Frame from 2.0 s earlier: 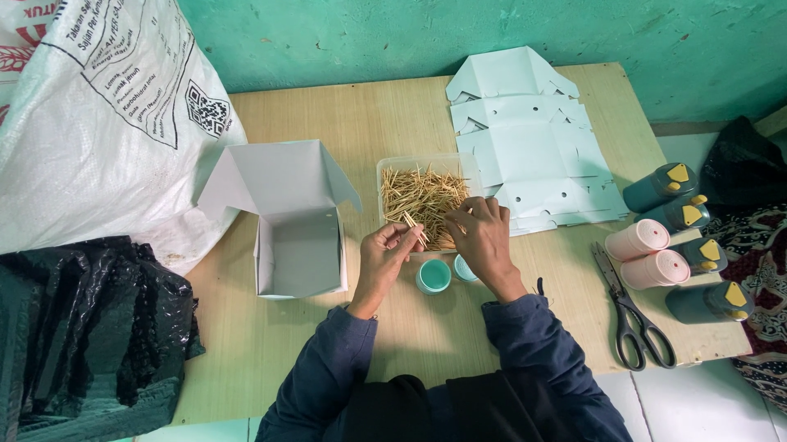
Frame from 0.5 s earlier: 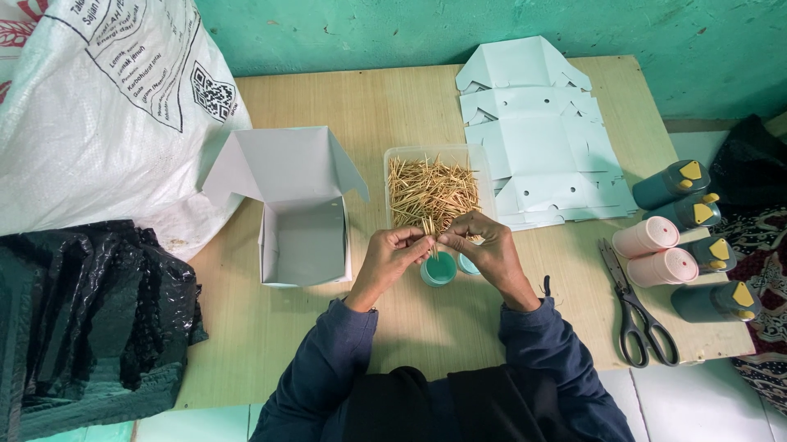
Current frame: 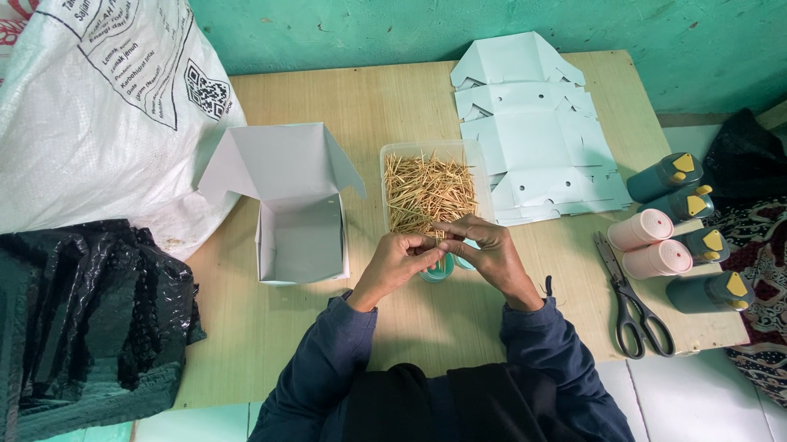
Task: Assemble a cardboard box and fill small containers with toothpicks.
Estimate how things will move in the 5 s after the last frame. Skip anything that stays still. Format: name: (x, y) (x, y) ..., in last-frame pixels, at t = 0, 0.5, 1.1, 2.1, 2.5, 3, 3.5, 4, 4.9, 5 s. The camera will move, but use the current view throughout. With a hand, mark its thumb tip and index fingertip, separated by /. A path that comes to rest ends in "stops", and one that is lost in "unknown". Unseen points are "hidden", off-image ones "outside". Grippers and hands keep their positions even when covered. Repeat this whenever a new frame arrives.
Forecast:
small bunch of toothpicks: hidden hidden hidden hidden hidden (437, 182) (424, 182) (422, 186) (423, 173) (423, 173)
left hand: (444, 252)/(444, 252) (447, 254)/(446, 256) (440, 263)/(442, 257) (434, 210)/(438, 206) (428, 195)/(431, 192) (439, 185)/(443, 178) (419, 178)/(419, 180) (421, 181)/(421, 176) (429, 184)/(427, 180) (429, 184)/(427, 179)
right hand: (440, 247)/(436, 226) (443, 243)/(440, 231) (444, 253)/(445, 249) (447, 205)/(455, 195) (456, 190)/(461, 190) (433, 194)/(436, 191) (430, 200)/(429, 196) (427, 196)/(424, 201) stops

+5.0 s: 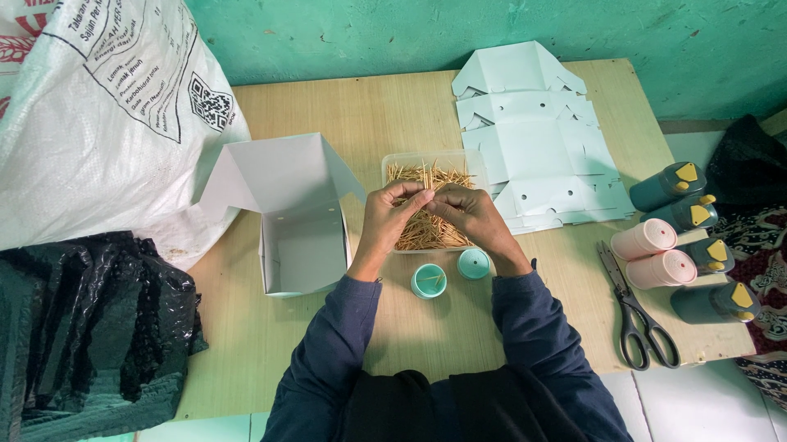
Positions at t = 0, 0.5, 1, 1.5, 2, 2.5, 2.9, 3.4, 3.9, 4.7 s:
small bunch of toothpicks: (427, 180) (434, 200) (431, 216) (431, 249) (431, 266) hidden hidden hidden hidden hidden
left hand: (432, 191)/(430, 187) (443, 205)/(439, 202) (437, 221)/(435, 217) (437, 257)/(434, 252) (431, 272)/(430, 270) (431, 261)/(434, 256) (409, 226)/(415, 219) (398, 200)/(402, 190) (403, 203)/(404, 194) (411, 199)/(414, 196)
right hand: (428, 205)/(422, 208) (445, 191)/(441, 172) (434, 208)/(433, 200) (437, 248)/(438, 246) (435, 268)/(437, 264) (437, 263)/(439, 254) (422, 205)/(423, 202) (419, 200)/(423, 200) (421, 211)/(433, 208) (444, 189)/(446, 191)

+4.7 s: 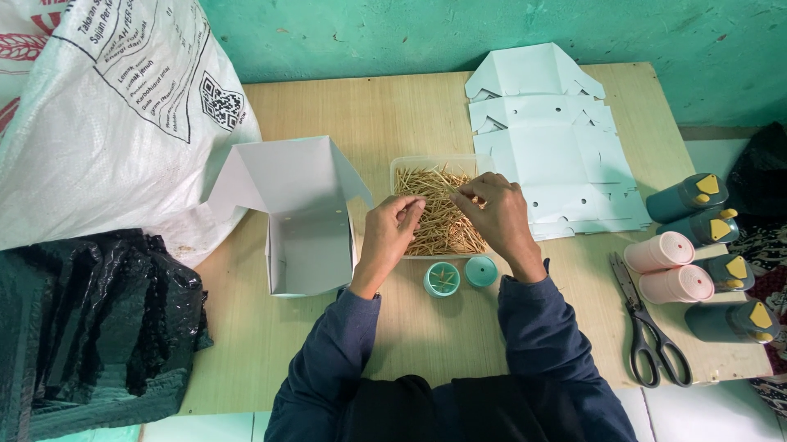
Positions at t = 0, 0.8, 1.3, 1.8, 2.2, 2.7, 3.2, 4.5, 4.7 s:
small bunch of toothpicks: hidden (429, 193) (434, 191) (427, 201) (436, 218) (445, 241) (452, 257) hidden hidden
left hand: (421, 204)/(424, 201) (430, 203)/(428, 199) (435, 202)/(429, 188) (432, 205)/(436, 204) (439, 217)/(442, 215) (451, 239)/(450, 238) (458, 261)/(456, 257) (423, 209)/(425, 199) (426, 211)/(425, 199)
right hand: (455, 195)/(457, 197) (440, 201)/(433, 205) (442, 203)/(438, 205) (442, 203)/(441, 188) (449, 212)/(435, 207) (446, 225)/(447, 221) (457, 253)/(457, 250) (442, 207)/(444, 204) (445, 213)/(450, 207)

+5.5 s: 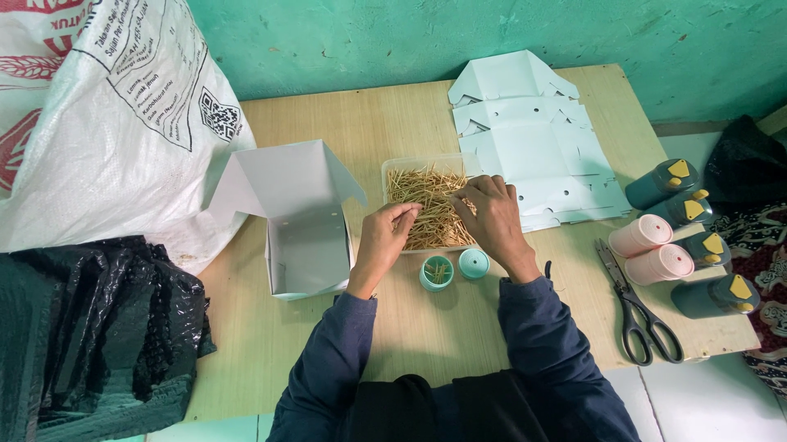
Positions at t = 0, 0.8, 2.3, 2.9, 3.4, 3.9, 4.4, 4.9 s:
left hand: (413, 209)/(420, 203) (432, 210)/(432, 207) (419, 207)/(420, 207) (414, 203)/(417, 207) (430, 218)/(429, 227) (416, 207)/(419, 205) (422, 210)/(423, 210) (415, 204)/(415, 204)
right hand: (453, 201)/(458, 202) (428, 218)/(428, 218) (428, 218)/(429, 217) (448, 198)/(451, 197) (428, 209)/(428, 209) (415, 234)/(419, 192) (410, 232)/(414, 203) (414, 230)/(416, 190)

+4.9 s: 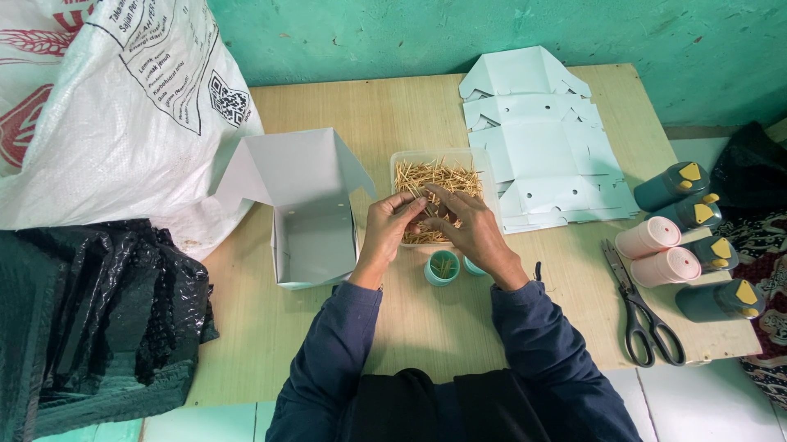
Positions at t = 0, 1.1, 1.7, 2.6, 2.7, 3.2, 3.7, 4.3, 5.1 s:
small bunch of toothpicks: (417, 198) (408, 196) (408, 193) (403, 195) (405, 195) (422, 204) (430, 212) (447, 247) (446, 259)
left hand: (426, 200)/(425, 200) (413, 199)/(417, 193) (415, 198)/(420, 193) (406, 196)/(411, 190) (408, 197)/(413, 192) (429, 206)/(432, 207) (433, 215)/(434, 216) (455, 255)/(445, 264) (442, 254)/(443, 262)
right hand: (424, 227)/(428, 186) (428, 231)/(429, 226) (421, 237)/(423, 230) (440, 210)/(444, 209) (445, 204)/(446, 203) (430, 217)/(430, 215) (439, 207)/(442, 200) (451, 244)/(451, 240) (457, 260)/(461, 256)

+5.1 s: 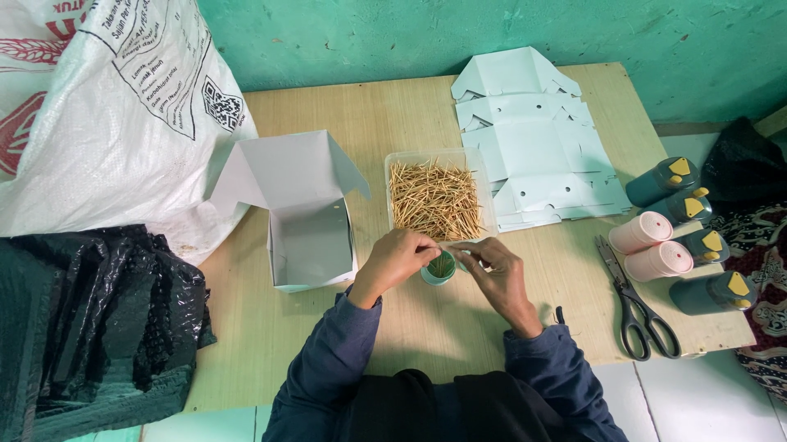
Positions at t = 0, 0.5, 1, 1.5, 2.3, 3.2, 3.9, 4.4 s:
small bunch of toothpicks: hidden hidden (465, 208) (467, 208) (442, 196) (446, 197) (446, 196) (436, 193)
left hand: (436, 250)/(438, 258) (456, 215)/(460, 210) (457, 210)/(460, 205) (455, 212)/(460, 207) (437, 199)/(438, 199) (442, 202)/(444, 192) (444, 194)/(452, 187) (435, 194)/(438, 188)
right hand: (451, 256)/(454, 252) (477, 209)/(483, 203) (476, 213)/(483, 213) (471, 216)/(480, 213) (455, 195)/(455, 194) (446, 203)/(456, 197) (444, 204)/(442, 202) (468, 223)/(475, 220)

